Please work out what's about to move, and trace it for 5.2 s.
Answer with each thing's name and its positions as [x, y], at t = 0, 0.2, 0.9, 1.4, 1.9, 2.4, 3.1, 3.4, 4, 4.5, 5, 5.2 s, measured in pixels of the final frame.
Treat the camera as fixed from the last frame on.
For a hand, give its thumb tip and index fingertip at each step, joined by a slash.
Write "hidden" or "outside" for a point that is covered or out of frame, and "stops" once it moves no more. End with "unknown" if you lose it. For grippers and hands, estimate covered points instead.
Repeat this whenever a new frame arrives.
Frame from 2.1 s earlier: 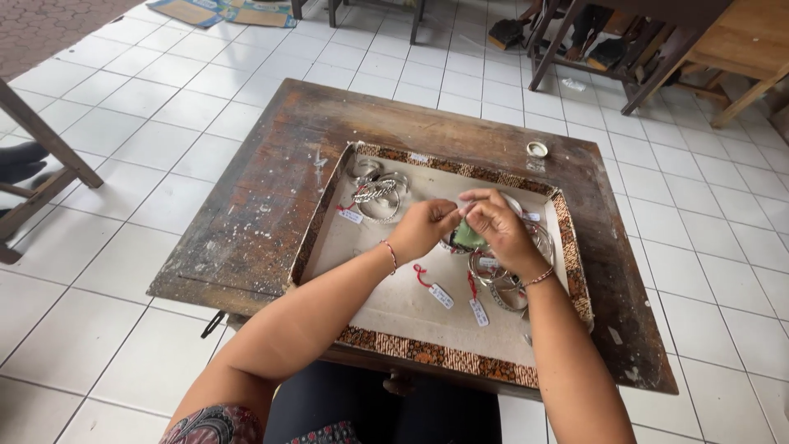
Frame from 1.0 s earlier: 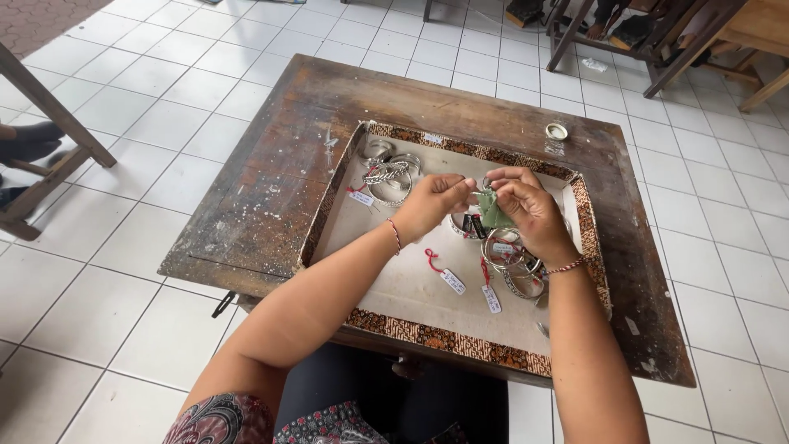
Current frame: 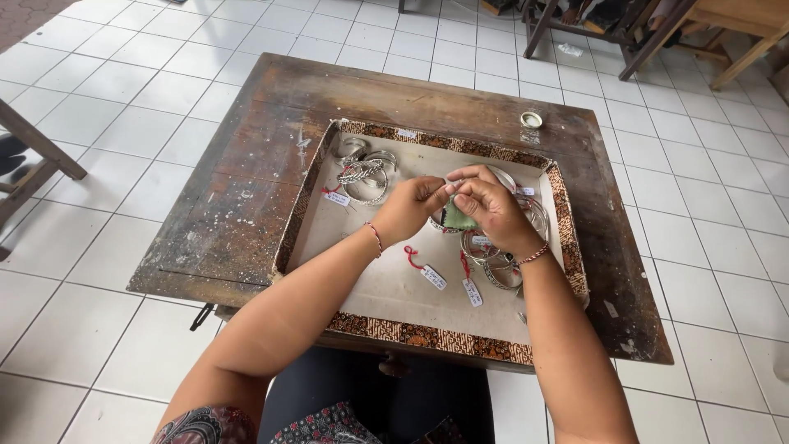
left hand: [449, 191]/[439, 210] [442, 180]/[437, 203] [450, 195]/[441, 213] [440, 179]/[437, 199] [444, 175]/[445, 192] [449, 179]/[451, 194] [440, 171]/[442, 190] [443, 178]/[444, 194] [440, 176]/[434, 198] [444, 184]/[419, 205] [444, 186]/[429, 203] [438, 183]/[429, 199]
right hand: [455, 200]/[459, 211] [462, 193]/[467, 207] [455, 198]/[457, 212] [470, 188]/[466, 202] [469, 191]/[468, 209] [466, 193]/[465, 209] [457, 197]/[457, 209] [456, 196]/[460, 210] [459, 195]/[455, 201] [453, 196]/[454, 204] stops

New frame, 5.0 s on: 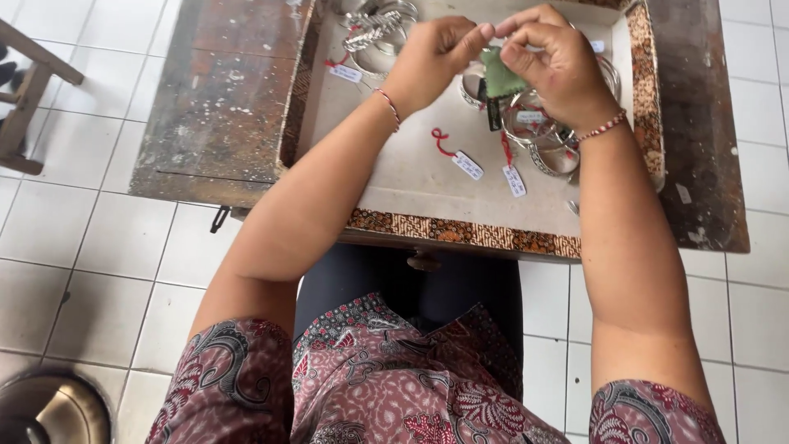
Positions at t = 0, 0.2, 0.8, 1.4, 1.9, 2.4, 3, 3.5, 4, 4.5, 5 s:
green polishing cloth: [502, 74] [499, 72] [509, 75] [510, 65] [513, 65] [512, 68] [513, 68] [502, 87] [532, 52] [507, 70] [508, 73]
left hand: [492, 30]/[469, 59] [483, 25]/[469, 52] [502, 33]/[478, 68] [479, 17]/[486, 44] [486, 16]/[479, 55] [486, 22]/[494, 53] [495, 21]/[501, 46] [500, 47]/[490, 75] [488, 5]/[515, 35] [505, 29]/[513, 25] [485, 9]/[511, 29]
right hand: [501, 48]/[499, 55] [498, 43]/[497, 55] [510, 43]/[495, 50] [517, 35]/[503, 46] [519, 36]/[504, 47] [513, 39]/[514, 69] [517, 41]/[510, 70] [496, 53]/[497, 83] [556, 25]/[530, 48] [519, 42]/[508, 66] [518, 50]/[505, 77]

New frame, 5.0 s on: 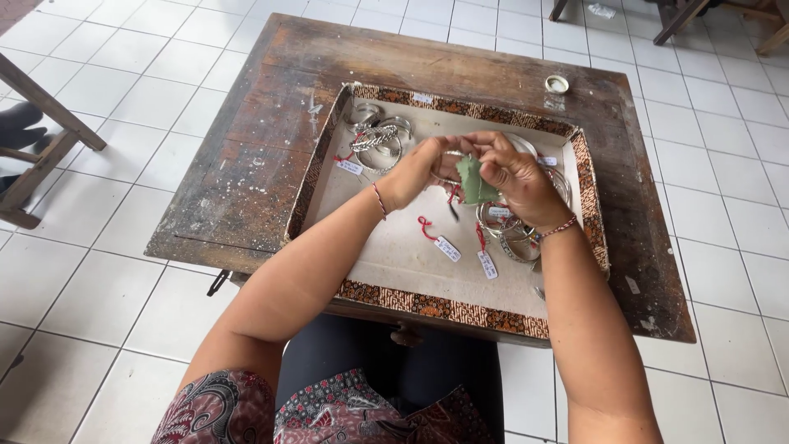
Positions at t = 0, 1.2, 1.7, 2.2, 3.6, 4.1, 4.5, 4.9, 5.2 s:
left hand: [459, 135]/[479, 148] [458, 166]/[476, 165] [455, 154]/[477, 159] [457, 160]/[478, 162] [456, 154]/[480, 156] [452, 155]/[476, 160] [456, 159]/[478, 163] [457, 161]/[477, 167] [470, 158]/[480, 157]
right hand: [482, 166]/[474, 184] [465, 174]/[472, 193] [470, 166]/[476, 190] [467, 170]/[469, 193] [472, 168]/[475, 189] [473, 168]/[480, 189] [470, 171]/[479, 191] stops

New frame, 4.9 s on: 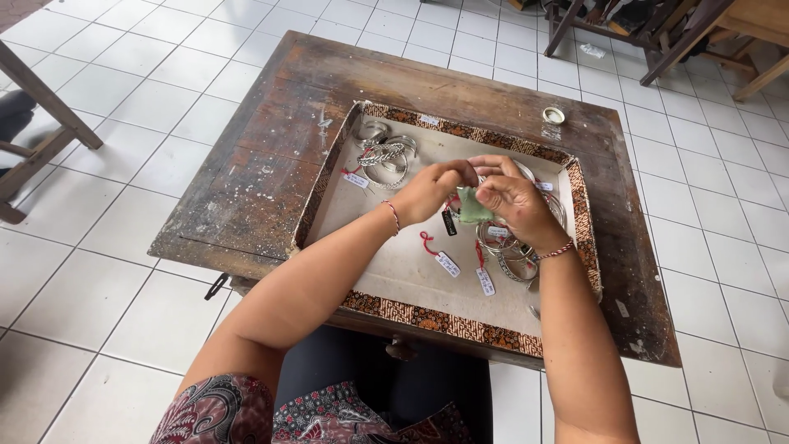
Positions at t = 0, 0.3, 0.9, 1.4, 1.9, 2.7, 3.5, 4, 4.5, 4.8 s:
left hand: [462, 180]/[480, 186] [475, 178]/[484, 177] [463, 179]/[472, 180] [461, 179]/[472, 181] [451, 168]/[466, 170] [463, 153]/[479, 171] [459, 145]/[451, 187] [458, 154]/[463, 178] [469, 169]/[464, 186] [454, 140]/[471, 170]
right hand: [474, 191]/[480, 208] [472, 193]/[474, 209] [469, 194]/[474, 207] [471, 191]/[476, 211] [479, 187]/[485, 208] [487, 185]/[489, 203] [490, 182]/[490, 202] [480, 186]/[485, 201] [466, 194]/[477, 206] [490, 184]/[493, 204]

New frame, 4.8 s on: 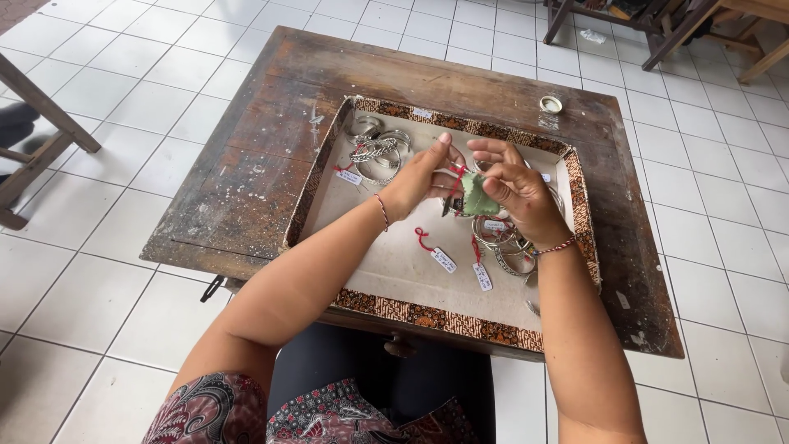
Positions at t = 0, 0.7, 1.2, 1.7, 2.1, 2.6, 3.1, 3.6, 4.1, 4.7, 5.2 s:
green polishing cloth: [477, 195] [474, 197] [472, 198] [465, 204] [466, 202] [465, 204] [463, 211] [464, 207] [466, 201] [464, 212] [467, 208]
left hand: [447, 135]/[466, 165] [452, 158]/[461, 178] [453, 157]/[462, 179] [460, 170]/[458, 189] [453, 168]/[455, 186] [459, 172]/[455, 191] [463, 174]/[458, 192] [464, 172]/[455, 191] [455, 162]/[452, 183] [463, 176]/[454, 193] [462, 172]/[456, 191]
right hand: [484, 179]/[487, 199] [478, 182]/[482, 197] [475, 183]/[482, 198] [462, 191]/[474, 204] [467, 187]/[476, 205] [463, 188]/[472, 202] [459, 196]/[466, 201] [463, 191]/[470, 195] [469, 190]/[475, 194] [459, 196]/[470, 208] [463, 194]/[474, 205]

